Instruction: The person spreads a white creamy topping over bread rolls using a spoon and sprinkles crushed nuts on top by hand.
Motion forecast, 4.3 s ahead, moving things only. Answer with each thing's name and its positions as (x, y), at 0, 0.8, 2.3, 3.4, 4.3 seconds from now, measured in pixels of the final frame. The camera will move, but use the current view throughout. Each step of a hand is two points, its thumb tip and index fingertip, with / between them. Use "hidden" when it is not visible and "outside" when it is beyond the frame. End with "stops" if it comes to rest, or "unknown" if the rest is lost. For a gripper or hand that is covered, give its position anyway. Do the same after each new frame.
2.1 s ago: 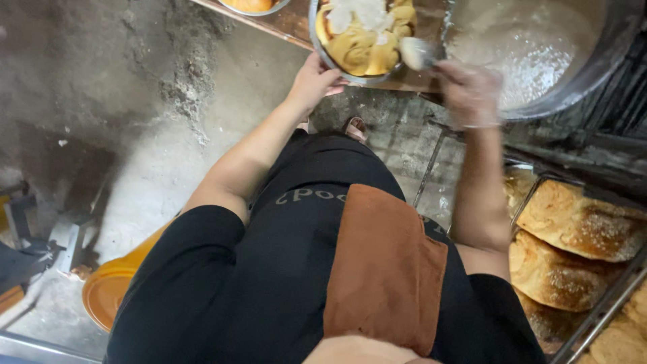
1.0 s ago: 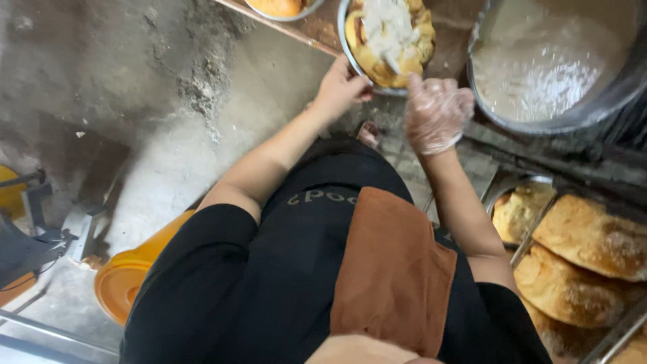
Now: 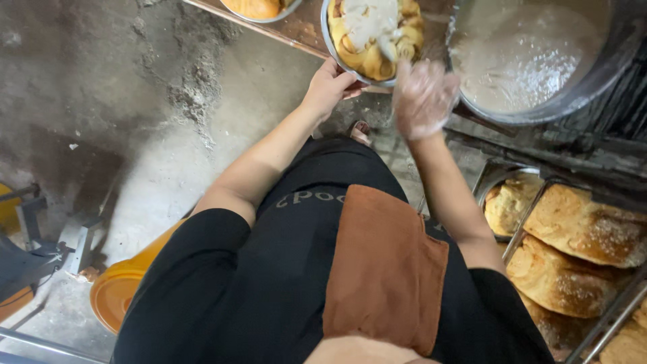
metal spoon: (390, 53) hidden (389, 61) (473, 61) (391, 59)
left hand: (354, 72)/(354, 60) (347, 72)/(349, 57) (363, 73)/(363, 63) (331, 72)/(331, 60) (362, 75)/(363, 60)
right hand: (412, 78)/(410, 72) (450, 91)/(444, 79) (419, 69)/(405, 64) (486, 77)/(486, 70) (412, 71)/(407, 72)

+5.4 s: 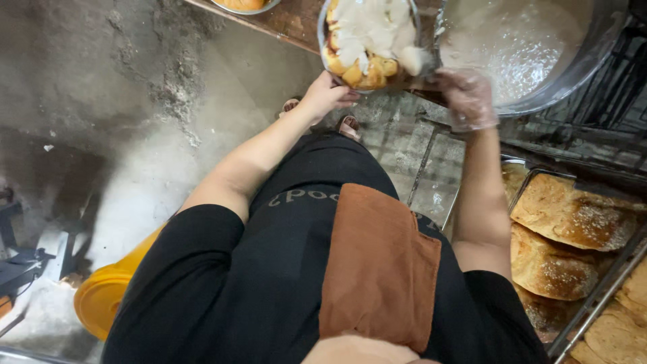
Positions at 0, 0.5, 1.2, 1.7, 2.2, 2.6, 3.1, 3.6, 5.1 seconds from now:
metal spoon: (421, 64) (394, 50) (374, 52) (376, 78) (391, 59) (369, 87) (461, 36) (371, 60) (389, 54)
left hand: (347, 86)/(348, 72) (343, 75)/(343, 59) (349, 73)/(350, 54) (341, 66)/(342, 48) (327, 65)/(329, 47) (318, 58)/(317, 51) (328, 77)/(326, 69) (345, 63)/(342, 55) (319, 47)/(319, 41)
right hand: (439, 71)/(435, 74) (420, 67)/(410, 62) (406, 63)/(395, 66) (409, 93)/(400, 88) (392, 84)/(393, 78) (401, 107)/(389, 97) (465, 56)/(462, 49) (399, 85)/(390, 77) (403, 79)/(401, 58)

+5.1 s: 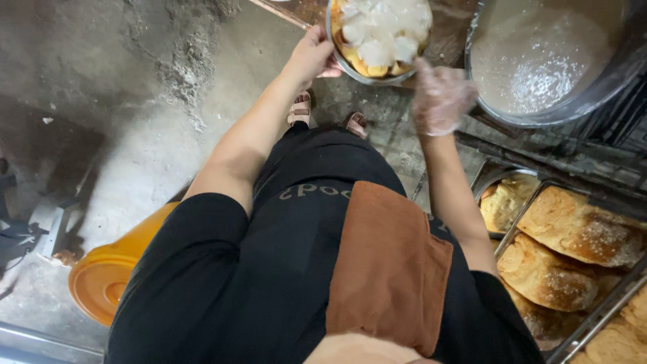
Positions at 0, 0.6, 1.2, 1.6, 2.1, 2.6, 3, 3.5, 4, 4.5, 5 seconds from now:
round metal pan of iced rolls: (379, 30) (380, 28) (388, 17) (394, 9) outside outside outside outside outside outside outside
metal spoon: (408, 53) (383, 77) (543, 96) (530, 143) stops
left hand: (333, 42)/(334, 36) (349, 65)/(350, 59) (348, 42)/(352, 27) (340, 48)/(349, 29) (341, 38)/(344, 14) (328, 27)/(333, 7) (315, 33)/(322, 13) (300, 40)/(305, 22) (299, 40)/(305, 14) (293, 38)/(295, 16) (288, 37)/(293, 13)
right hand: (418, 79)/(418, 57) (402, 97)/(395, 80) (553, 111)/(555, 125) outside outside outside outside outside outside outside outside

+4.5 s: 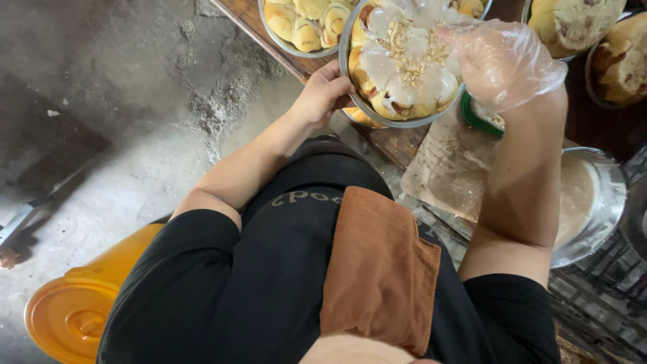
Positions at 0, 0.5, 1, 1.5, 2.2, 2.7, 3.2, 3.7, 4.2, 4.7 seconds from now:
round metal pan of iced rolls: (406, 57) (408, 53) (380, 20) outside outside hidden hidden hidden hidden hidden
round metal pan: outside outside outside outside outside outside outside (216, 8) (382, 125) (424, 157)
round cluster of baked rolls: outside outside outside outside outside outside outside (221, 9) (387, 126) (427, 158)
left hand: (353, 85)/(360, 70) (350, 83)/(360, 67) (320, 63)/(327, 44) outside outside outside outside (158, 33)/(153, 14) (335, 106)/(337, 95) (384, 145)/(390, 130)
right hand: (461, 49)/(443, 34) (524, 63)/(510, 41) (511, 71)/(515, 66) (552, 73)/(550, 70) (541, 106)/(558, 103) (520, 128)/(530, 132) (511, 127)/(517, 125) (498, 159)/(506, 158) (456, 211)/(456, 214) (504, 282)/(511, 280)

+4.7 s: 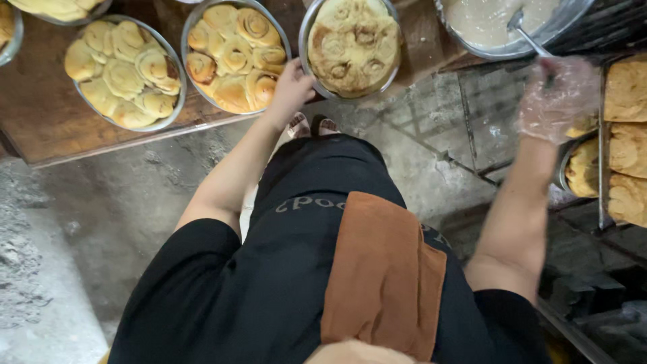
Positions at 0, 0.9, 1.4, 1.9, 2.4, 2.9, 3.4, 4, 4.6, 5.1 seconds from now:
metal spoon: (529, 37) (529, 37) (529, 37) (529, 37) (529, 37) (529, 37) (526, 19) (549, 4) (511, 16) (413, 25)
round metal pan: (350, 47) (352, 47) (365, 65) (360, 65) (366, 59) (360, 64) (332, 68) (346, 79) (365, 59) (368, 55)
round cluster of baked rolls: (353, 45) (352, 43) (364, 40) (360, 60) (364, 57) (360, 63) (332, 67) (345, 77) (365, 58) (367, 55)
left hand: (314, 75)/(306, 58) (337, 93)/(328, 89) (348, 97)/(341, 87) (339, 102)/(334, 92) (339, 103)/(334, 94) (325, 108)/(316, 96) (341, 113)/(339, 107) (326, 122)/(320, 111) (342, 104)/(322, 92) (361, 98)/(358, 90)
right hand: (537, 66)/(542, 57) (388, 34)/(393, 21) (378, 54)/(389, 32) (399, 104)/(383, 104) (362, 91)/(380, 51) (474, 51)/(477, 44) (534, 16)/(542, 18) (562, 17)/(548, 22) (504, 31)/(500, 27) (407, 28)/(399, 21)

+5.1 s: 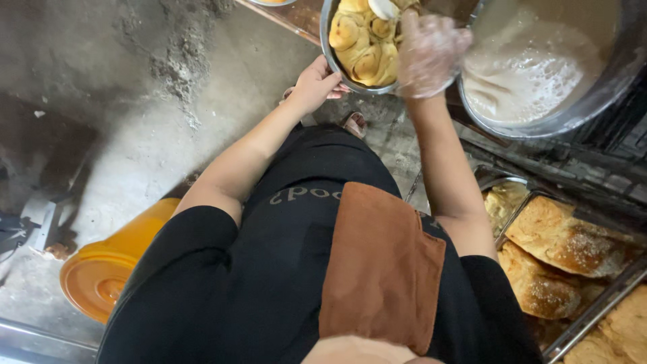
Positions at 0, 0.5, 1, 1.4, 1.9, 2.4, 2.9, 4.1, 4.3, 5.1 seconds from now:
metal spoon: (388, 10) (369, 67) (359, 49) (403, 62) (413, 81) (473, 74) (385, 61) (486, 81) (475, 87) (391, 61)
round metal pan: (371, 38) (378, 54) (377, 41) (382, 56) (378, 53) (374, 43) (373, 49) (373, 43) (374, 42) (381, 51)
round cluster of baked rolls: (370, 37) (380, 53) (380, 39) (384, 55) (379, 52) (375, 41) (375, 48) (374, 43) (374, 42) (383, 49)
left hand: (338, 74)/(342, 65) (327, 57)/(328, 52) (338, 75)/(339, 74) (334, 63)/(338, 58) (324, 48)/(324, 43) (340, 80)/(343, 69) (341, 74)/(345, 60) (321, 52)/(320, 37) (338, 76)/(340, 66) (357, 79)/(361, 60)
right hand: (412, 35)/(409, 21) (416, 64)/(409, 63) (396, 68)/(392, 56) (428, 81)/(424, 63) (446, 101)/(442, 88) (480, 91)/(475, 82) (417, 63)/(411, 63) (483, 95)/(495, 85) (478, 96)/(475, 93) (422, 78)/(414, 67)

